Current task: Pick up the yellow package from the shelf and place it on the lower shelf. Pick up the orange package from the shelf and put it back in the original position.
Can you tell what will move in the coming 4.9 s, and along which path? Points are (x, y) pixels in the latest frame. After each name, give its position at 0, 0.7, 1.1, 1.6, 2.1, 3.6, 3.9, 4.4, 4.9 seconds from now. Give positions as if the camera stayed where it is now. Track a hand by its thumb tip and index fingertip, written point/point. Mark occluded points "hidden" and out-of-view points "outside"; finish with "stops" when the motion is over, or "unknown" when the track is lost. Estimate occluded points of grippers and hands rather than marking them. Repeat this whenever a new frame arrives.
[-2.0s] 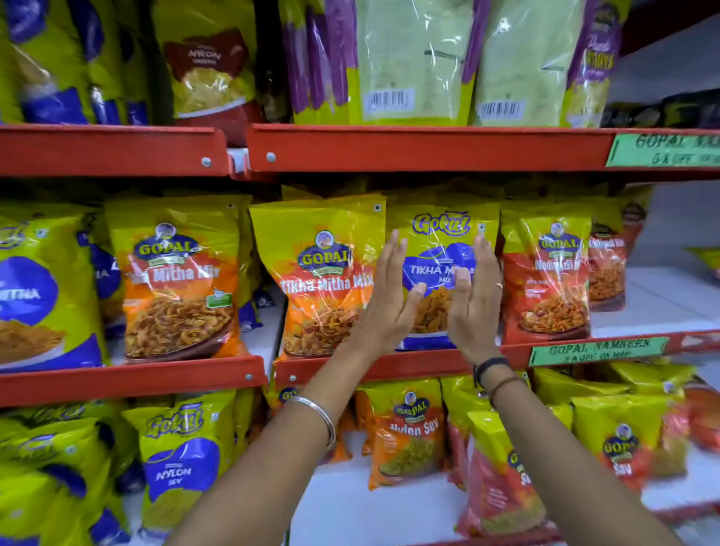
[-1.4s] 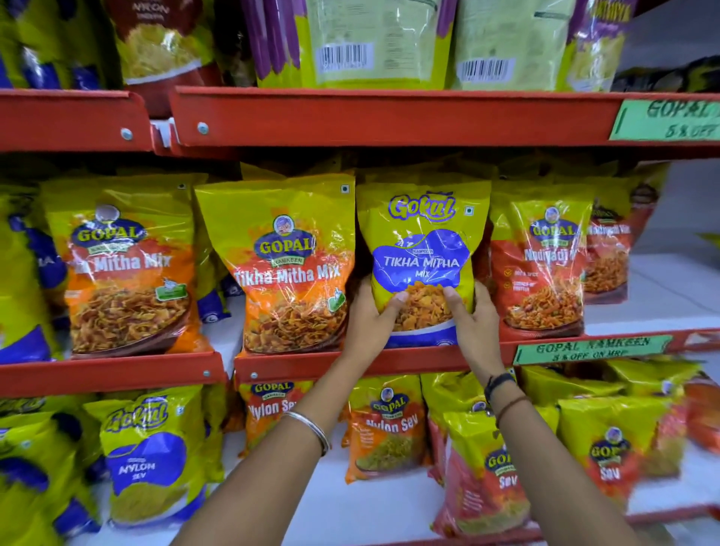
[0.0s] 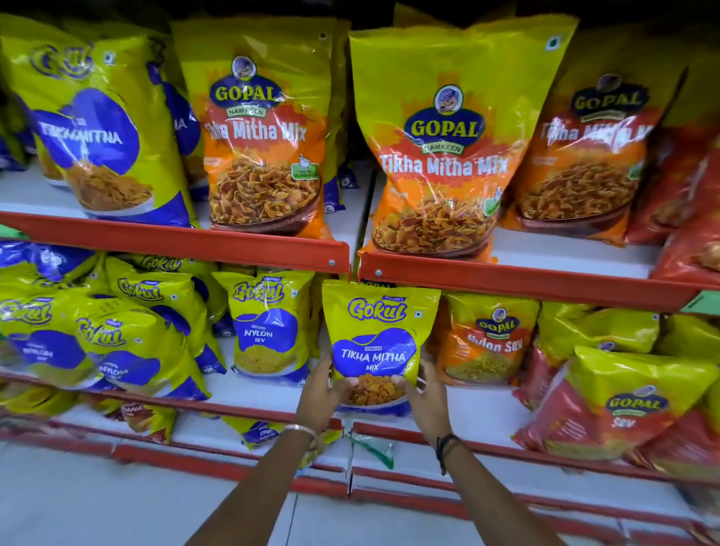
orange and yellow Gopal Tikha Mitha Mix packet: (259, 131) (259, 131) (261, 133) (258, 130) (348, 69) (668, 143) (612, 164) stops
left hand: (359, 377)/(346, 352) (295, 294)/(300, 276) (225, 167)/(211, 156) (233, 186)/(224, 165) (282, 168)/(267, 135) (611, 205)/(576, 163) (577, 194)/(538, 177) (457, 300)/(457, 287) (360, 375)/(338, 357)
right hand: (393, 379)/(405, 361) (345, 295)/(352, 280) (286, 181)/(320, 162) (282, 191)/(309, 169) (395, 184)/(429, 150) (674, 220)/(696, 183) (638, 218)/(649, 203) (574, 309)/(567, 290) (391, 385)/(407, 361)

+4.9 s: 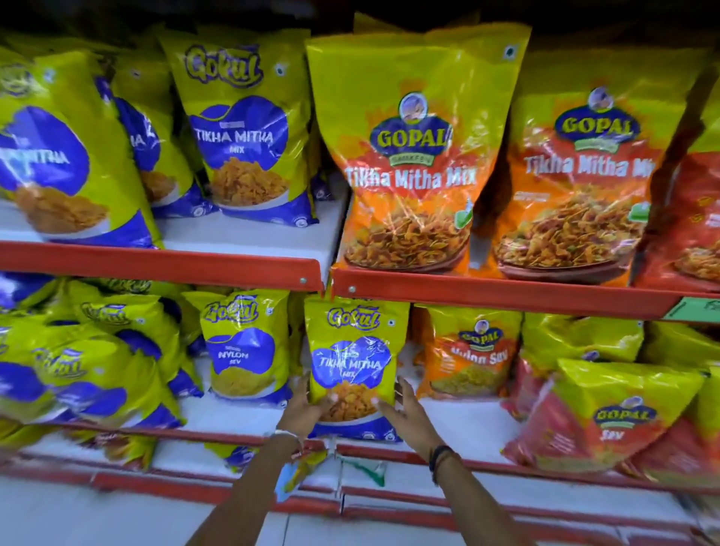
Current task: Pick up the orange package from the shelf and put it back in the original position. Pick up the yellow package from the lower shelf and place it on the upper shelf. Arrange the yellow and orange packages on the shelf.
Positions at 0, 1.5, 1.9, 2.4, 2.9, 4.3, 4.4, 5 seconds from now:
yellow and blue Gokul Tikha Mitha Mix packet: (354, 367) (202, 310) (180, 142) (223, 148) (239, 159) (231, 159) stops
left hand: (342, 394)/(320, 375) (142, 339)/(160, 324) (104, 201)/(120, 180) (184, 184)/(180, 170) (165, 124)/(175, 130) (257, 214)/(233, 152) (315, 229)/(297, 163) (424, 213)/(418, 158)
right hand: (374, 403)/(391, 376) (222, 356)/(249, 328) (194, 219)/(253, 173) (220, 195)/(275, 169) (285, 131)/(298, 133) (303, 217)/(318, 166) (364, 220)/(384, 169) (506, 210)/(532, 158)

